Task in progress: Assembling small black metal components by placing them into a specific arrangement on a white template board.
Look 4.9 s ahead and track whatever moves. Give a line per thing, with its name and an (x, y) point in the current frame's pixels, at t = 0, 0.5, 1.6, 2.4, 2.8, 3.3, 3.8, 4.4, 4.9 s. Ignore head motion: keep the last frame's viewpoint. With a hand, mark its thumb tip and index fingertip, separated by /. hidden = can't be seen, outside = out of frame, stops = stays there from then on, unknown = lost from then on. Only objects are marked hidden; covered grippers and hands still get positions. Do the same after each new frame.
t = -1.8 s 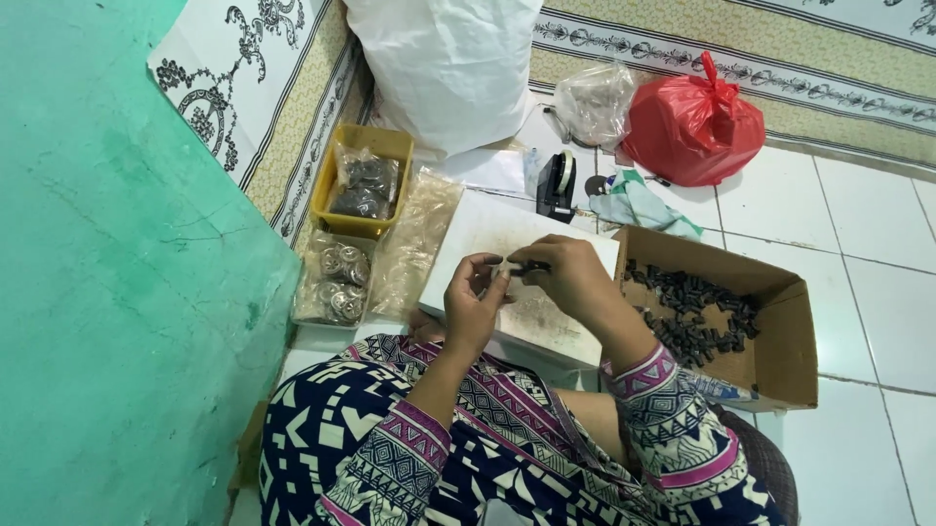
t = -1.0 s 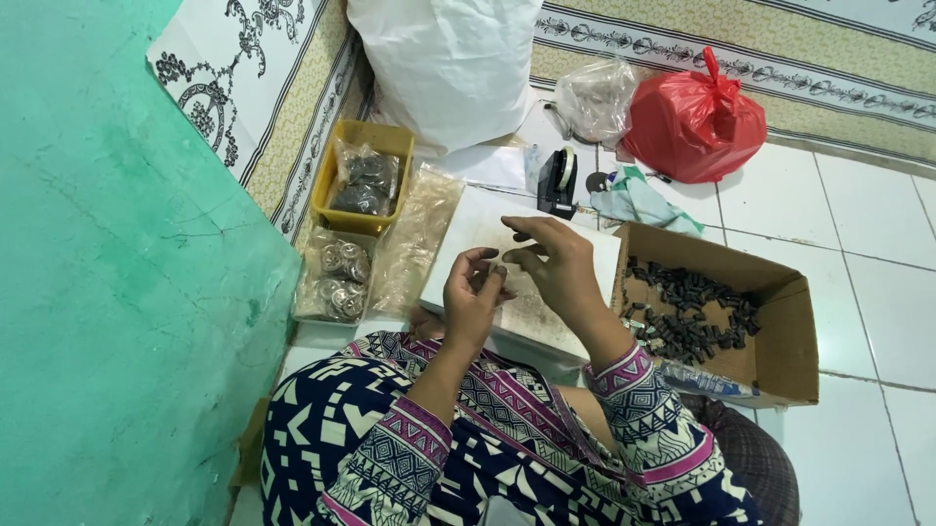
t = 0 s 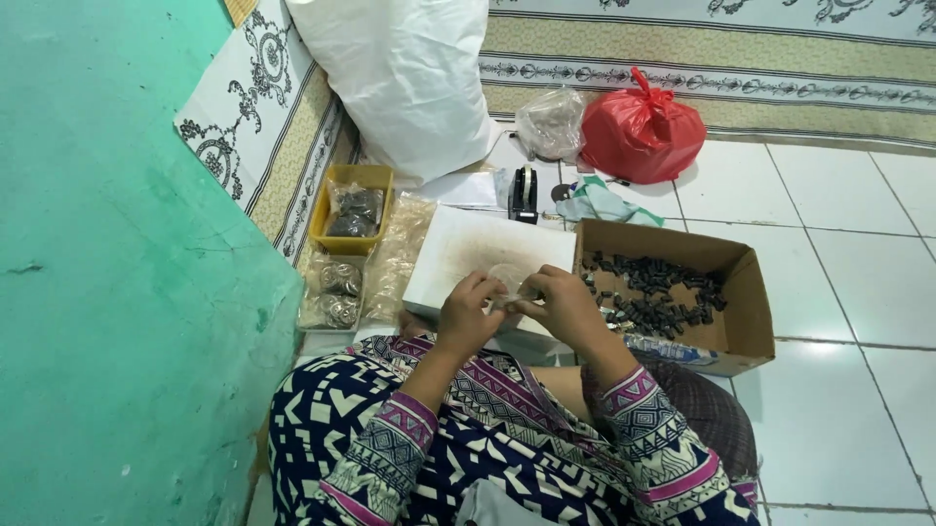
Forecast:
clear plastic bag of black parts: (506, 292) (518, 333) (528, 279) (527, 273) (527, 273) (525, 269) (519, 277) stops
left hand: (500, 307)/(503, 294) (513, 316)/(499, 305) (514, 273)/(511, 286) (518, 250)/(515, 246) (518, 250)/(513, 244) (516, 249)/(516, 241) (497, 248)/(507, 246) (507, 260)/(497, 245) (494, 261)/(505, 262)
right hand: (520, 305)/(526, 297) (543, 320)/(552, 309) (550, 238)/(547, 232) (555, 226)/(558, 209) (588, 207)/(580, 203) (561, 214)/(562, 196) (552, 242)/(543, 234) (536, 254)/(540, 247) (533, 249)/(531, 244)

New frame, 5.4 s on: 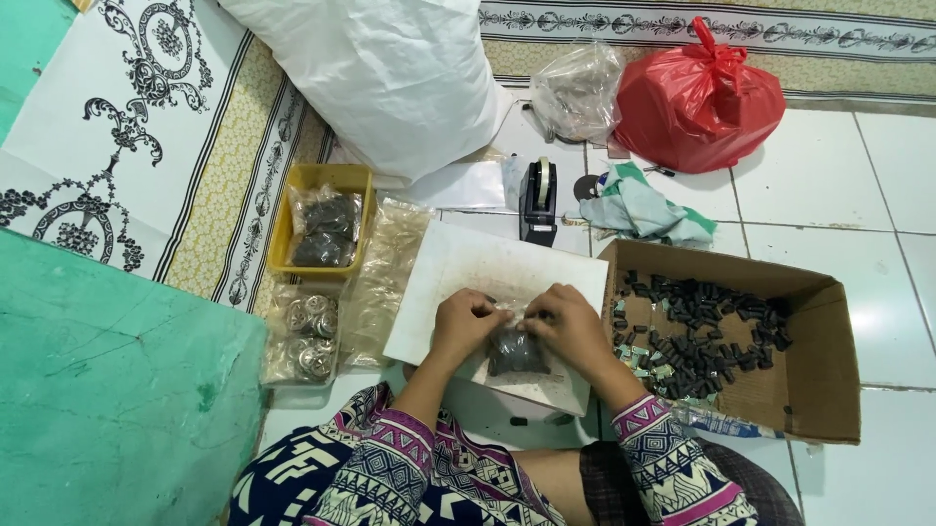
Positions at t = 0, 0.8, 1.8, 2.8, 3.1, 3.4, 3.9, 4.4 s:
clear plastic bag of black parts: (516, 346) (517, 342) (520, 344) (513, 341) (512, 339) (512, 340) (509, 347) (521, 326)
left hand: (507, 317)/(496, 318) (512, 330)/(502, 321) (513, 331)/(504, 322) (507, 325)/(500, 315) (506, 326)/(500, 313) (502, 327)/(499, 313) (519, 329)/(500, 300) (485, 318)/(505, 306)
right hand: (527, 324)/(530, 316) (552, 216)/(557, 218) (549, 244)/(567, 240) (520, 328)/(528, 328) (517, 323)/(528, 320) (517, 324)/(539, 316) (524, 352)/(547, 325) (539, 339)/(541, 314)

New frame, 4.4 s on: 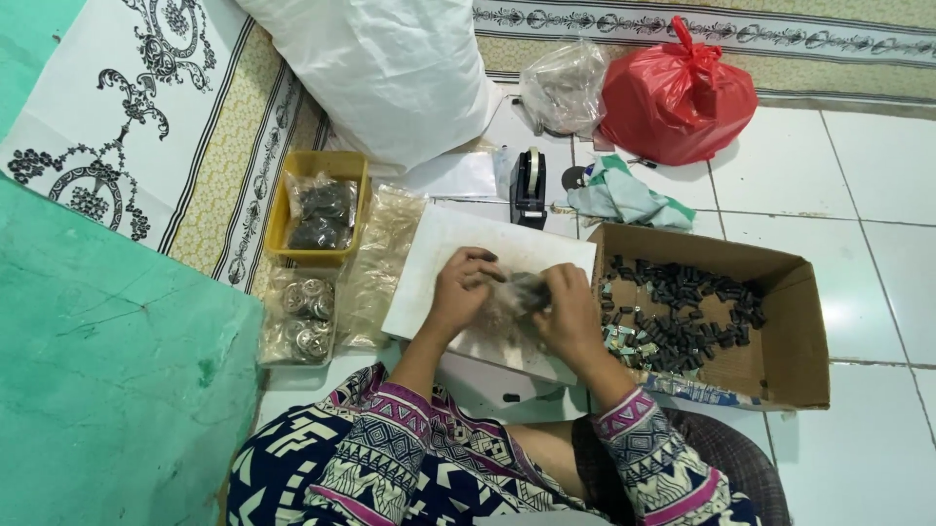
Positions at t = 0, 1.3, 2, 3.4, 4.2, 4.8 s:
clear plastic bag of black parts: (521, 295) (506, 279) (331, 193) (324, 210) stops
left hand: (485, 292)/(505, 280) (501, 287)/(485, 271) (314, 205)/(282, 206) (470, 322)/(436, 269) (459, 321)/(429, 272) (637, 312)/(639, 310)
right hand: (537, 311)/(539, 287) (511, 292)/(526, 255) (331, 203)/(356, 166) (556, 363)/(583, 339) (583, 350)/(583, 348) (648, 325)/(650, 311)

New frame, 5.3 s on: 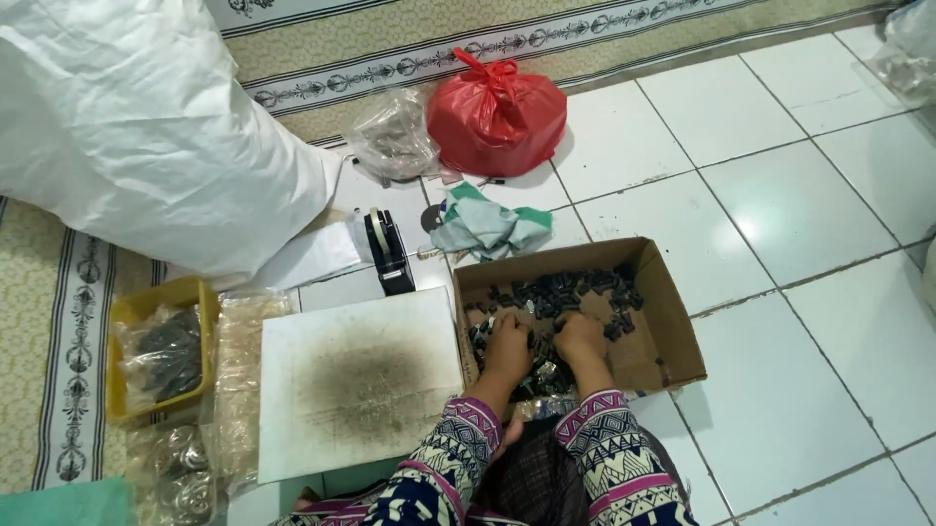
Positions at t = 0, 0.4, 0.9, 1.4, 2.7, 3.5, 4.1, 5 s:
small black metal component: hidden hidden hidden (426, 399) (398, 412) (391, 408) (374, 411) (367, 423)
left hand: (528, 349)/(524, 332) (531, 345)/(528, 331) (521, 330)/(520, 291) (415, 421)/(409, 414) (373, 439)/(372, 428) (365, 433)/(365, 420) (341, 437)/(349, 419) (406, 452)/(424, 439)
right hand: (565, 334)/(561, 324) (546, 306)/(557, 298) (536, 320)/(538, 310) (428, 419)/(425, 402) (386, 430)/(386, 424) (383, 438)/(381, 421) (363, 434)/(362, 425) (494, 393)/(493, 379)

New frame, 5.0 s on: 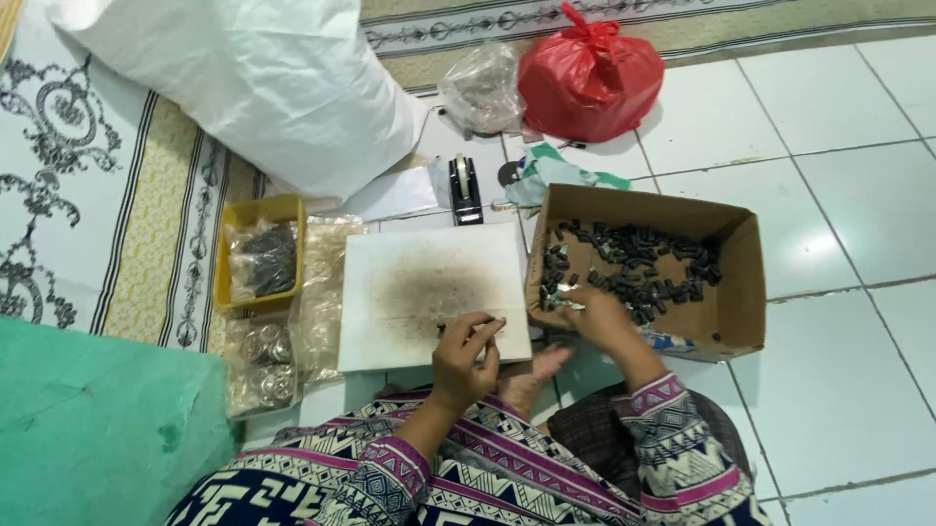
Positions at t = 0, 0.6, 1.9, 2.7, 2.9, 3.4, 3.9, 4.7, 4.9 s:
small black metal component: hidden hidden (503, 304) (433, 359) (434, 358) (438, 359) (433, 339) (428, 325) (429, 326)
left hand: (488, 335)/(506, 323) (596, 276)/(596, 280) (504, 309)/(502, 299) (426, 380)/(420, 365) (428, 377)/(424, 364) (427, 375)/(424, 362) (413, 352)/(407, 338) (415, 332)/(410, 329) (417, 335)/(410, 331)
right hand: (561, 312)/(561, 303) (626, 288)/(625, 277) (515, 308)/(516, 292) (437, 366)/(437, 358) (428, 369)/(428, 361) (430, 372)/(428, 366) (428, 356)/(426, 340) (435, 339)/(432, 326) (436, 340)/(434, 325)

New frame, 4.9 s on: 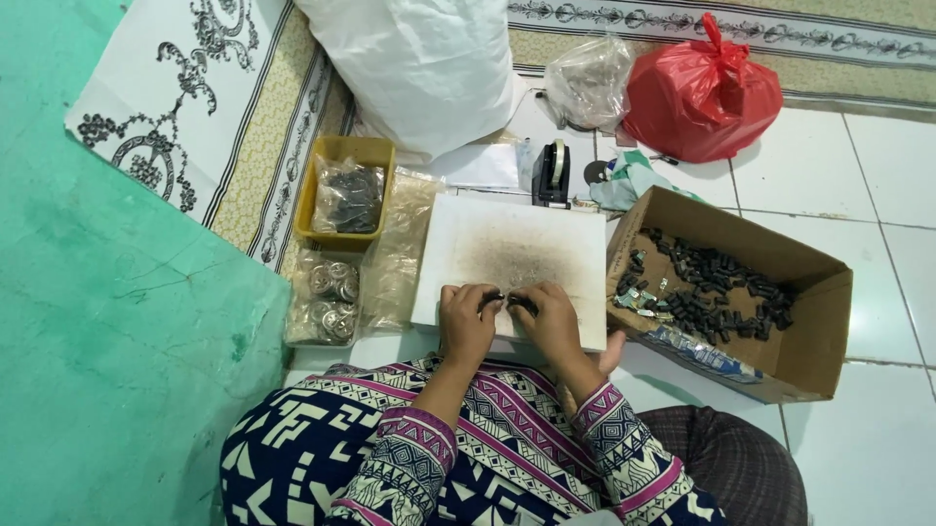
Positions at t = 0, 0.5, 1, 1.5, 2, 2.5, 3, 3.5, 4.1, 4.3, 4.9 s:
small black metal component: (502, 297) (503, 286) (506, 271) stops
small black metal component: hidden hidden hidden hidden hidden hidden (720, 261) (579, 310) (520, 341) (509, 334) (509, 332)
left hand: (501, 301)/(497, 295) (503, 306)/(500, 288) (537, 297)/(546, 279) (696, 298)/(700, 289) (697, 293)/(692, 280) (690, 288)/(688, 285) (729, 260)/(726, 257) (586, 319)/(582, 304) (512, 350)/(512, 336) (508, 347)/(507, 331) (502, 340)/(503, 328)
right hand: (514, 311)/(514, 296) (563, 312)/(558, 290) (720, 304)/(727, 293) (725, 298)/(725, 289) (727, 294)/(717, 283) (718, 296)/(710, 291) (715, 272)/(714, 264) (587, 318)/(584, 313) (528, 347)/(527, 339) (527, 340)/(528, 332) (513, 336)/(518, 332)

